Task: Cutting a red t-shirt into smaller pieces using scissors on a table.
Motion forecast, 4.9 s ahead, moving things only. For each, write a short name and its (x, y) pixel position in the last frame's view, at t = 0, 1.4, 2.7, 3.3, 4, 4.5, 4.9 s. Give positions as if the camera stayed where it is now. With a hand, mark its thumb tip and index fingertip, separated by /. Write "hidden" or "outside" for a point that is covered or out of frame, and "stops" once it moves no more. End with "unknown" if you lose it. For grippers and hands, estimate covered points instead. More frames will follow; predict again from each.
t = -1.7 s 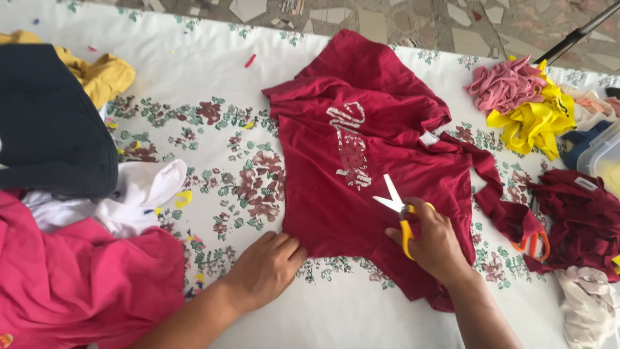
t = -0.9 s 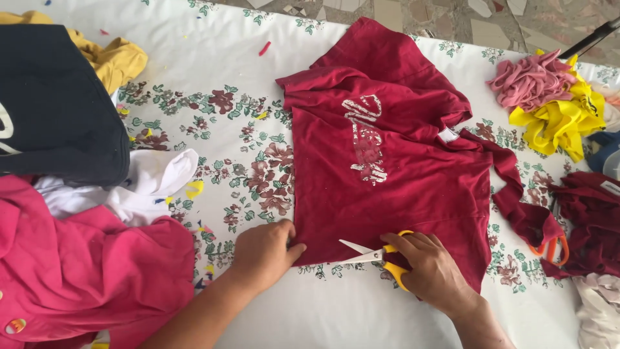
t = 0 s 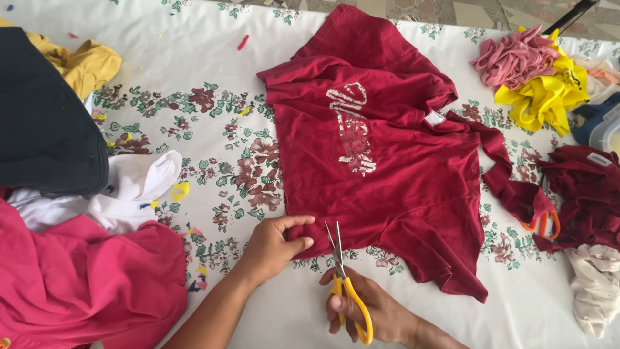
yellow-handled scissors: (342, 276) (328, 277) stops
left hand: (308, 245)/(314, 222) (312, 237)/(320, 209) stops
right hand: (332, 294)/(323, 284) (315, 284)/(312, 299) (314, 286)/(318, 306) (314, 287)/(319, 304) (315, 285)/(319, 303) (315, 288)/(324, 306) (314, 290)/(324, 308)

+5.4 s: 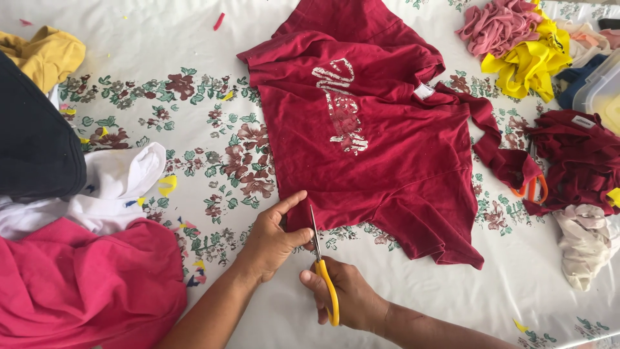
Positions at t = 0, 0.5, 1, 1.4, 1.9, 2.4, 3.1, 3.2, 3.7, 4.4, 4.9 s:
yellow-handled scissors: (320, 262) (322, 254) (323, 260) (325, 256) (326, 253) (326, 250) (330, 244) (329, 244) (327, 239) (326, 237) (328, 221)
left hand: (308, 237)/(308, 194) (313, 241)/(309, 195) (312, 233)/(304, 188) (317, 242)/(301, 183) (314, 242)/(278, 186) (315, 243)/(279, 187) (316, 237)/(277, 185) (317, 236)/(278, 187) (311, 247)/(280, 190) (311, 247)/(286, 192) (322, 259)/(295, 199)
right hand: (305, 274)/(315, 290) (307, 263)/(314, 280) (309, 272)/(320, 289) (310, 266)/(319, 285) (310, 260)/(314, 277) (310, 257)/(316, 277) (318, 243)/(320, 276) (316, 244)/(313, 270) (310, 242)/(317, 269) (308, 241)/(313, 267) (312, 226)/(320, 243)

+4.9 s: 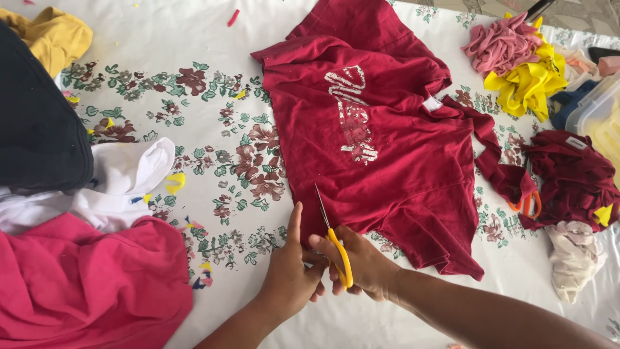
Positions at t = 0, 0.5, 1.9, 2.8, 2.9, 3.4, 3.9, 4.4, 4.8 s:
yellow-handled scissors: (330, 232) (338, 236) (335, 251) (331, 243) (331, 238) (330, 231) (330, 230) (331, 224) (331, 218)
left hand: (323, 269)/(296, 208) (318, 276)/(328, 249) (321, 283)/(322, 261) (319, 294)/(323, 260) (317, 295)/(324, 254) (320, 294)/(325, 259) (322, 297)/(328, 259) (323, 294)/(329, 257) (323, 293)/(329, 255)
right hand: (315, 236)/(321, 253) (328, 235)/(325, 261) (318, 262)/(317, 272) (316, 248)/(320, 270) (316, 243)/(321, 266) (314, 237)/(319, 257) (315, 237)/(322, 259) (317, 230)/(325, 251) (316, 223)/(326, 247)

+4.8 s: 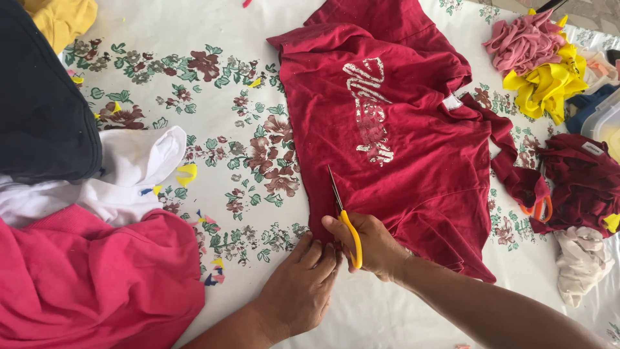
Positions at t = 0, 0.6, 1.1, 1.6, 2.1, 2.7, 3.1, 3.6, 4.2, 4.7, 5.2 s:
yellow-handled scissors: (344, 213) (344, 205) (343, 197) (341, 189) (341, 182) (338, 178) (335, 170) (332, 163) (335, 171) (333, 188) (339, 188)
left hand: (333, 289)/(341, 251) (333, 290)/(342, 252) (333, 290)/(340, 252) (332, 288)/(339, 254) (333, 287)/(339, 256) (333, 288)/(339, 256) (331, 288)/(339, 256) (332, 290)/(340, 257) (336, 256)/(335, 253) (345, 277)/(340, 277) (353, 282)/(346, 281)
right hand: (329, 218)/(337, 243) (327, 212)/(337, 235) (327, 205)/(336, 225) (326, 197)/(338, 218) (324, 191)/(338, 212) (323, 186)/(338, 210) (319, 175)/(333, 204) (315, 168)/(327, 196) (319, 175)/(325, 196) (317, 196)/(328, 219) (323, 196)/(336, 218)

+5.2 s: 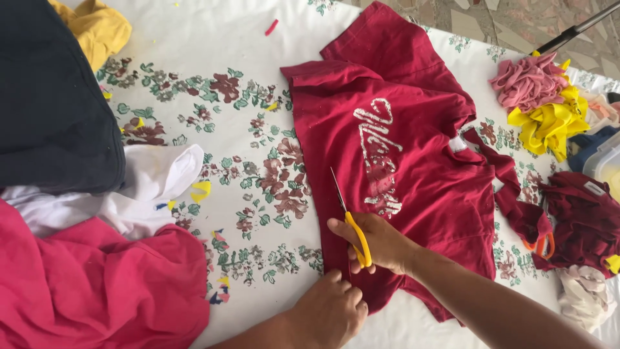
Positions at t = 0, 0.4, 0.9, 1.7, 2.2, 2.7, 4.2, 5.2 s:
yellow-handled scissors: (349, 215) (353, 221) (350, 224) (347, 219) (346, 217) (346, 220) (343, 201) (347, 192)
left hand: (358, 311)/(351, 310) (363, 314)/(356, 316) (325, 187)/(326, 172) (326, 193)/(319, 168) (335, 185)/(315, 157) (332, 186)/(309, 156) (335, 189)/(314, 161) (336, 191)/(320, 164)
right hand: (333, 223)/(344, 245) (340, 231)/(352, 250) (340, 234)/(346, 253) (334, 232)/(343, 248) (332, 225)/(340, 245) (331, 228)/(342, 246) (327, 208)/(341, 234) (330, 198)/(342, 220)

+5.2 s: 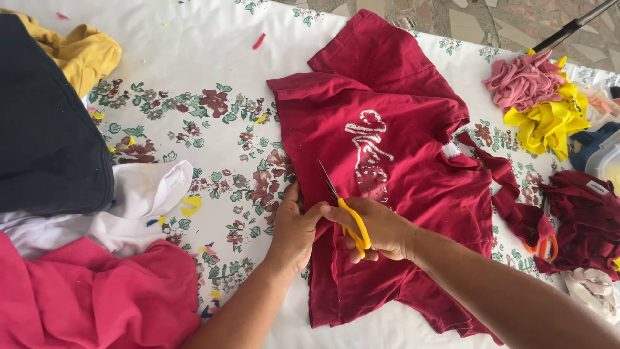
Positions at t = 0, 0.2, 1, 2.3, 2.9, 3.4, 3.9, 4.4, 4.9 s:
yellow-handled scissors: (341, 202) (337, 198) (340, 197) (352, 220) (353, 220) (350, 213) (357, 224) stops
left hand: (330, 201)/(315, 175) (331, 202)/(314, 174) (331, 202)/(325, 182) (338, 197)/(326, 179) (337, 202)/(325, 174) (337, 202)/(323, 173) (340, 199)/(327, 173) (341, 206)/(327, 177) (340, 209)/(327, 180)
right hand: (324, 209)/(337, 231) (318, 207)/(334, 220) (324, 205)/(337, 224) (338, 237)/(354, 249) (340, 237)/(357, 249) (336, 230)/(353, 242) (344, 243)/(355, 253) stops

